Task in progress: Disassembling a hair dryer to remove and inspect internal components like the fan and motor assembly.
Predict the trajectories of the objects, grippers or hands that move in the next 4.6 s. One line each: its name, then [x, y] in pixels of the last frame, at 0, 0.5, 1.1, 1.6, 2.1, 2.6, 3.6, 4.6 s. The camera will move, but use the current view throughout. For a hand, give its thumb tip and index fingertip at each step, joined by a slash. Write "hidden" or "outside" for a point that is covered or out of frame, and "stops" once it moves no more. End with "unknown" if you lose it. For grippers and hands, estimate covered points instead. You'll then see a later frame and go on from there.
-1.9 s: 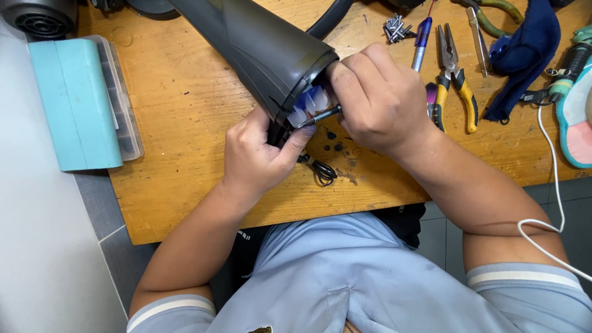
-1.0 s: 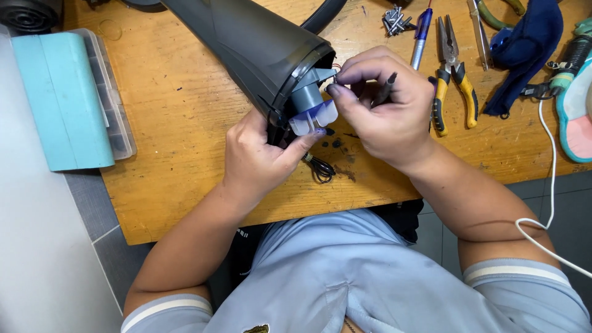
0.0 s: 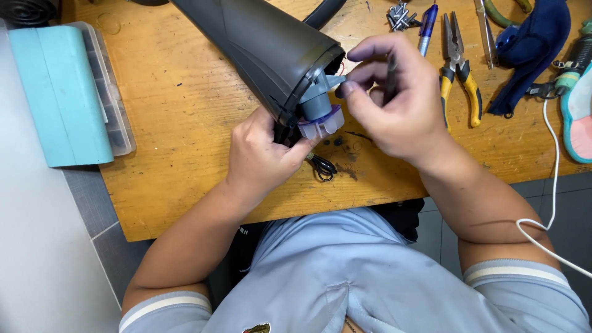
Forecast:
dark grey hair dryer barrel housing: [264, 48] [263, 48] [261, 47] [257, 48] [257, 52] [245, 51] [245, 51] [245, 46]
grey motor with blue fan: [318, 105] [319, 101] [304, 95] [297, 95] [320, 93] [363, 95] [360, 100] [332, 107]
black precision screwdriver: [390, 78] [381, 92] [414, 11] [354, 113] [394, 102] [424, 91] [391, 113] [280, 100]
left hand: [320, 132]/[289, 109] [308, 132]/[286, 107] [314, 127]/[292, 105] [308, 129]/[288, 109] [314, 140]/[282, 95] [239, 95]/[272, 104] [235, 92]/[274, 99] [257, 112]/[271, 90]
right hand: [345, 86]/[355, 58] [343, 96]/[348, 55] [405, 21]/[418, 2] [301, 158]/[313, 64] [354, 113]/[351, 75] [391, 111]/[390, 84] [380, 126]/[379, 102] [307, 111]/[255, 71]

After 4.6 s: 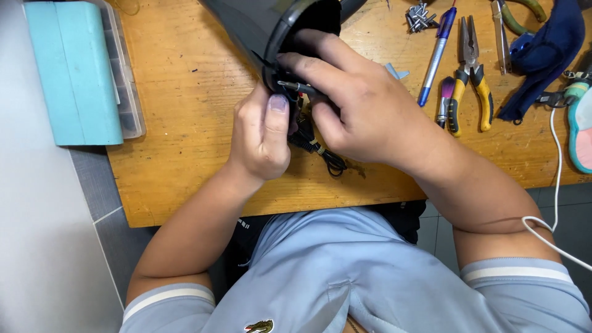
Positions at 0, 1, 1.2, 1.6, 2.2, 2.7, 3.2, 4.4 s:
dark grey hair dryer barrel housing: [273, 32] [234, 25] [233, 26] [249, 35] [219, 33] [192, 50] [176, 30] [186, 38]
grey motor with blue fan: [396, 73] [396, 73] [396, 73] [396, 73] [396, 73] [396, 73] [396, 73] [374, 86]
black precision screwdriver: [303, 89] [384, 109] [411, 102] [366, 99] [387, 90] [390, 98] [393, 99] [403, 65]
mica heating element with blue wire: hidden [326, 46] [348, 50] [321, 76] [314, 64] stops
left hand: [280, 98]/[292, 79] [261, 72]/[266, 83] [262, 69]/[259, 79] [280, 78]/[258, 67] [234, 76]/[213, 67] [202, 93]/[189, 104] [197, 80]/[191, 93] [272, 66]/[251, 40]
right hand: [329, 101]/[281, 58] [368, 108]/[357, 71] [386, 107]/[381, 76] [357, 112]/[341, 84] [376, 98]/[364, 73] [374, 101]/[364, 82] [372, 99]/[367, 83] [379, 76]/[381, 50]

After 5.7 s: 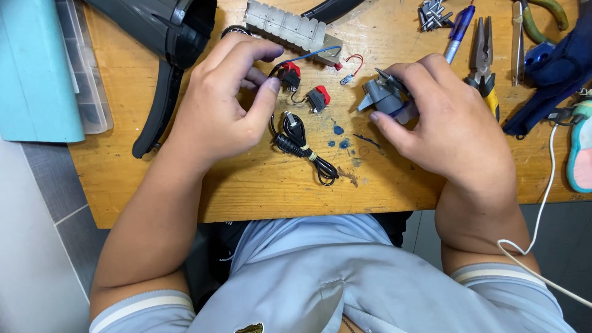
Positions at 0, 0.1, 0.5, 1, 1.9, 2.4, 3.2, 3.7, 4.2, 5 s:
grey motor with blue fan: [387, 98] [385, 98] [377, 102] [371, 106] [374, 106] [374, 106] [375, 102] [363, 103] [331, 103] [318, 96]
black precision screwdriver: [392, 83] [391, 83] [381, 92] [406, 65] hidden hidden [397, 67] [406, 93] [400, 98] [454, 50]
mica heating element with blue wire: [292, 31] [292, 31] [292, 31] [292, 31] [302, 32] [310, 25] [324, 10] outside stops
left hand: [272, 82]/[278, 54] [276, 85]/[275, 54] [275, 325]/[279, 326] [286, 331]/outside [276, 55]/[292, 28] [282, 42]/[285, 7] [282, 46]/[292, 1] [346, 139]/[332, 58] [336, 130]/[314, 80] [306, 120]/[303, 80]
right hand: [379, 116]/[392, 75] [376, 119]/[390, 74] [367, 128]/[380, 87] [382, 81]/[394, 62] unknown

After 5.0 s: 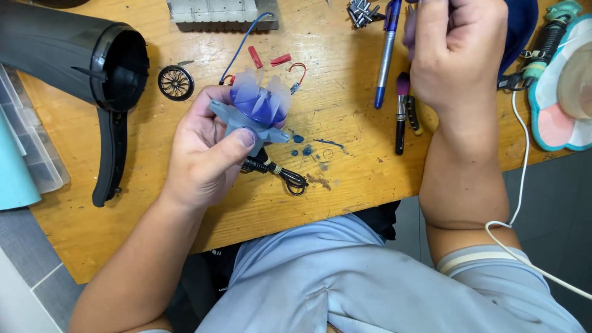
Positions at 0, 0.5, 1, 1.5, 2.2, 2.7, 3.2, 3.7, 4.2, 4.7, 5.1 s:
grey motor with blue fan: [253, 113] [266, 116] [259, 112] [259, 113] [261, 114] [266, 110] stops
black precision screwdriver: [380, 43] [404, 14] [361, 56] [351, 62] [357, 66] [369, 65] [353, 69] [372, 58] [376, 59] [366, 65] [383, 55]
clump of screws and bits: [364, 13] [361, 9] [333, 64] [336, 61] [342, 72] [339, 72] [337, 71] [340, 69] [340, 69] [336, 72] [340, 66]
left hand: [248, 138]/[240, 99] [260, 140]/[258, 101] [252, 139]/[249, 98] [252, 142]/[247, 102] [254, 145]/[248, 101] [257, 138]/[253, 100] stops
right hand: outside/[420, 45] [369, 16]/outside [360, 75]/[345, 45] [329, 79]/[339, 45] [351, 90]/[336, 49] [369, 78]/[340, 39] [345, 85]/[340, 59] [366, 68]/[345, 48] [362, 62]/[348, 50] [352, 85]/[345, 65] [357, 70]/[353, 63]

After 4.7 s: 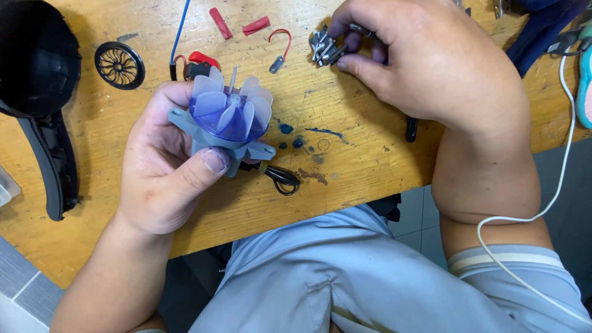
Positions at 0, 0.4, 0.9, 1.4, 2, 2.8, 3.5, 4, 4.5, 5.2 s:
grey motor with blue fan: [227, 118] [227, 118] [226, 118] [224, 121] [229, 116] [232, 114] [229, 118] [230, 117] [230, 119] [294, 176]
black precision screwdriver: [368, 34] [391, 20] [403, 12] [415, 0] [356, 32] [359, 18] [370, 13] [378, 15] [406, 4] [338, 109]
clump of screws and bits: [327, 47] [332, 38] [344, 26] [353, 17] [344, 26] [345, 17] [347, 18] [344, 21] [348, 18] [348, 18]
left hand: [218, 159]/[215, 98] [216, 162]/[212, 101] [217, 160]/[212, 101] [215, 160]/[210, 102] [222, 148]/[214, 97] [227, 148]/[225, 97] [226, 148]/[223, 101] [228, 147]/[218, 103] [227, 151]/[219, 103] [288, 218]/[306, 156]
right hand: [349, 63]/[339, 35] [355, 42]/[351, 33] [365, 12]/[385, 42] outside/[409, 17] [369, 33]/[341, 2] [355, 24]/[360, 4] [355, 10]/outside [353, 2]/outside outside [307, 77]/[308, 69]

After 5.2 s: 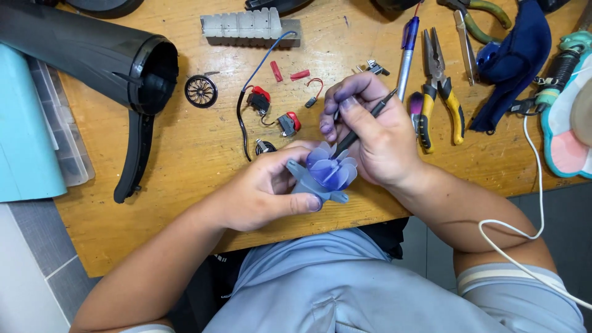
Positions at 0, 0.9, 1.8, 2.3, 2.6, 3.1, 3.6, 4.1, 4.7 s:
grey motor with blue fan: [324, 174] [320, 179] [310, 173] [315, 180] [322, 186] stops
black precision screwdriver: [361, 127] [350, 119] [335, 114] [341, 123] [336, 136] [328, 148] [328, 147] [325, 143] [329, 146]
left hand: [318, 204]/[334, 162] [315, 206]/[324, 169] [306, 202]/[317, 168] [309, 210]/[312, 167] [317, 212]/[318, 172] [312, 206]/[315, 167] [311, 201]/[318, 164] stops
right hand: [341, 103]/[342, 98] [382, 57]/[376, 76] [396, 39]/[399, 29] [391, 72]/[386, 56] [376, 97]/[372, 82] [365, 131]/[374, 103] [364, 133]/[370, 112] [347, 126]/[339, 114] [361, 121]/[356, 114]

